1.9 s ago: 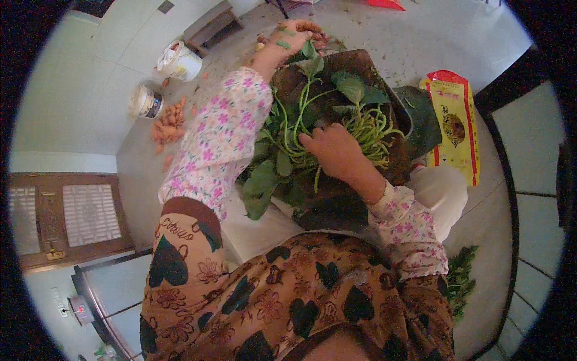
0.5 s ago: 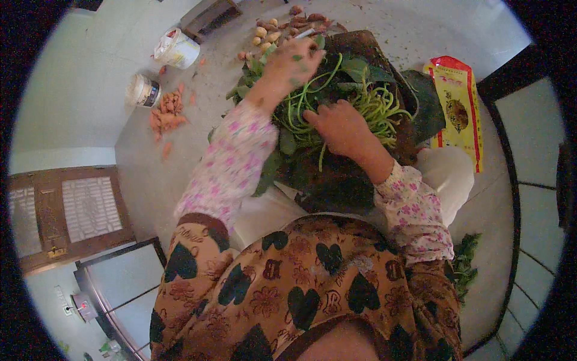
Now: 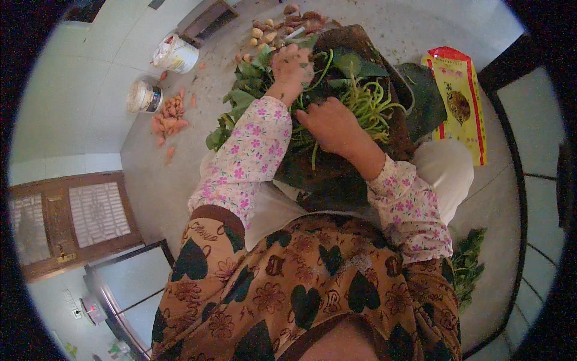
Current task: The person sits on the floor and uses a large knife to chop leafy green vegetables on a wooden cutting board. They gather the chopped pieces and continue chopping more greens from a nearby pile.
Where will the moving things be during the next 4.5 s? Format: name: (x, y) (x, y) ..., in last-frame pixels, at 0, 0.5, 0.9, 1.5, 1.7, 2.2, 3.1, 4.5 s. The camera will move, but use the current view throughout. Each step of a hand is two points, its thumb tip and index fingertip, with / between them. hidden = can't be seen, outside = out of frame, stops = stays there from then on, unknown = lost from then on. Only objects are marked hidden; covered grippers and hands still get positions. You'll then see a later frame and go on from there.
bunch of leafy green vines: (302, 104) (305, 108) (303, 116) (310, 90) (299, 107) (317, 103) (273, 106) (263, 118)
left hand: (310, 63)/(305, 55) (337, 82)/(336, 76) (324, 61)/(333, 70) (311, 115)/(313, 78) (333, 127)/(338, 88) (326, 120)/(330, 87) (285, 117)/(287, 93) (261, 136)/(265, 107)
right hand: (318, 127)/(307, 117) (314, 128)/(302, 117) (329, 124)/(325, 99) (324, 93)/(319, 79) (334, 120)/(336, 113) (351, 148)/(353, 145) (483, 179)/(489, 174) (421, 210)/(428, 213)

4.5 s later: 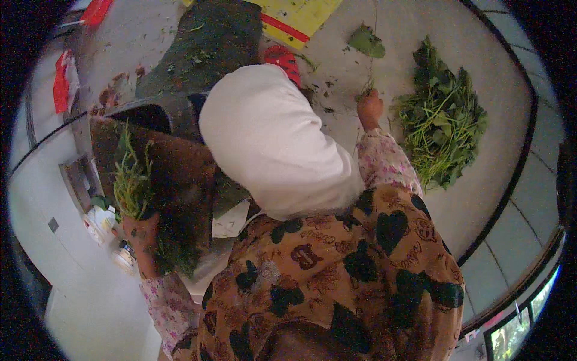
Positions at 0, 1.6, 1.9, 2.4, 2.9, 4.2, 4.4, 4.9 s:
bunch of leafy green vines: (142, 208) (139, 194) (132, 202) (136, 177) (134, 178) (135, 187) (135, 183) (151, 168)
large dark cleaver: hidden hidden hidden hidden (110, 147) (103, 146) (110, 151) (91, 162)
left hand: (154, 220)/(135, 198) (149, 158)/(124, 153) (143, 155)/(125, 153) (148, 152)/(124, 141) (136, 159)/(127, 155) (143, 167)/(128, 152) (146, 169)/(137, 150) (161, 142)/(160, 137)
right hand: (359, 95)/(369, 90) (110, 142)/(96, 138) (110, 171)/(92, 171) (188, 152)/(163, 145) (206, 216)/(161, 159) (138, 149)/(133, 125) (139, 156)/(133, 132) (145, 184)/(138, 160)

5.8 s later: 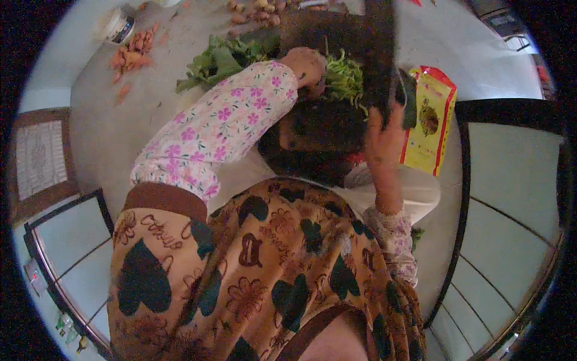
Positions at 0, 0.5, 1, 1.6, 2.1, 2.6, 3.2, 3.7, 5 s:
large dark cleaver: (380, 52) (371, 46) (382, 43) (374, 48) (355, 62) (411, 51) (390, 46) (346, 52) (336, 38)
left hand: (313, 76)/(317, 70) (320, 84)/(326, 70) (320, 87)/(328, 73) (320, 88)/(328, 71) (317, 87)/(323, 72) (319, 75)/(315, 63) (317, 73)/(318, 62) (320, 70)/(318, 58) (318, 79)/(325, 63)
right hand: (371, 113)/(390, 102) (362, 96)/(376, 86) (373, 85)/(389, 76) (366, 86)/(380, 79) (362, 102)/(374, 94) (377, 100)/(391, 94) (371, 97)/(385, 89) (355, 99)/(368, 93) (359, 81)/(371, 75)

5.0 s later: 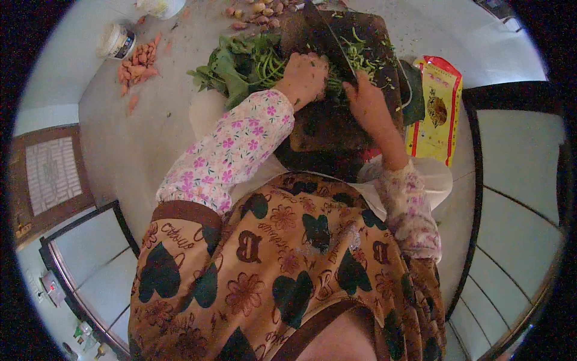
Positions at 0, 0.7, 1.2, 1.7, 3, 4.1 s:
bunch of leafy green vines: (273, 70) (275, 70) (276, 71) (275, 74) (275, 77) (290, 81)
large dark cleaver: (327, 38) (353, 48) (409, 53) (374, 47) (341, 47) (369, 56)
left hand: (317, 80)/(322, 64) (316, 81)/(319, 66) (321, 79)/(322, 64) (318, 80)/(319, 66) (319, 91)/(325, 69) (336, 105)/(356, 78)
right hand: (355, 79)/(367, 72) (363, 95)/(377, 87) (371, 98)/(390, 88) (370, 91)/(384, 86) (354, 86)/(366, 77) (391, 99)/(395, 86)

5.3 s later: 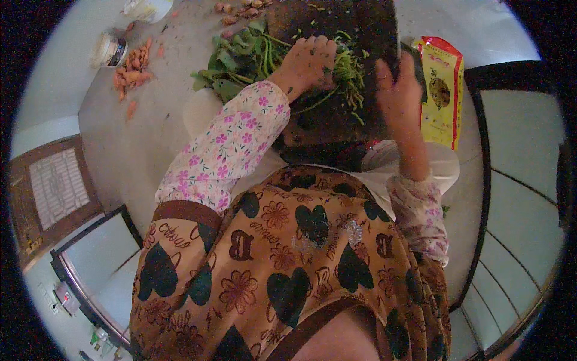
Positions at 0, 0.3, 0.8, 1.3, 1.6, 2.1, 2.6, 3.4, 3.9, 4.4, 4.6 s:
large dark cleaver: (377, 27) (376, 28) (393, 87) (385, 89) (375, 28) (351, 15) (364, 28) (361, 42) (391, 43) (362, 75) (377, 74)
left hand: (320, 65)/(330, 46) (318, 62)/(329, 42) (328, 68)/(323, 40) (331, 75)/(334, 46) (323, 78)/(335, 54) (325, 77)/(337, 54) (325, 78)/(335, 53) (318, 72)/(332, 47) (318, 65)/(326, 38) (341, 82)/(328, 36) (330, 73)/(330, 45)
right hand: (371, 66)/(384, 57) (373, 64)/(387, 56) (395, 136)/(401, 131) (385, 139)/(393, 129) (381, 71)/(391, 59) (367, 49)/(377, 42) (378, 72)/(388, 59) (359, 80)/(370, 75) (391, 90)/(398, 84) (356, 130)/(363, 125) (378, 124)/(387, 116)

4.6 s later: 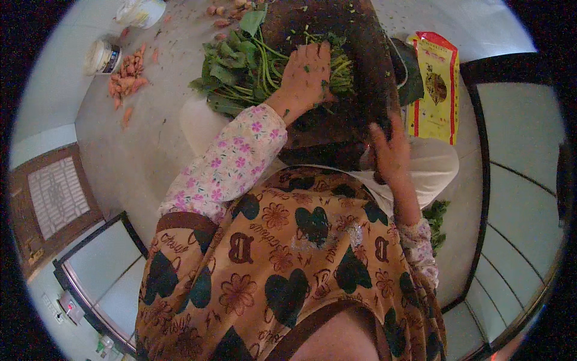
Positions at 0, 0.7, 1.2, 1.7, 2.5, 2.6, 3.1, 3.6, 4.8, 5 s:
bunch of leafy green vines: (270, 72) (266, 73) (261, 69) (260, 66) (261, 63) (258, 64) (258, 65) (261, 66) (264, 63) (259, 63)
large dark cleaver: (374, 72) (336, 38) (336, 42) (440, 25) (368, 31) (345, 30) (417, 28) (370, 31) (403, 15) (361, 19)
left hand: (326, 72)/(325, 44) (314, 63)/(316, 44) (309, 66)/(310, 42) (307, 61)/(308, 53) (302, 68)/(318, 45) (303, 69)/(317, 46) (305, 66)/(312, 45) (305, 71)/(307, 52) (312, 65)/(312, 45) (309, 66)/(305, 39)
right hand: (376, 123)/(385, 114) (362, 86)/(379, 72) (346, 92)/(360, 80) (390, 65)/(413, 57) (362, 79)/(376, 65) (354, 78)/(369, 63) (372, 84)/(385, 74) (373, 97)/(385, 86) (365, 79)/(378, 68) (354, 68)/(370, 56)

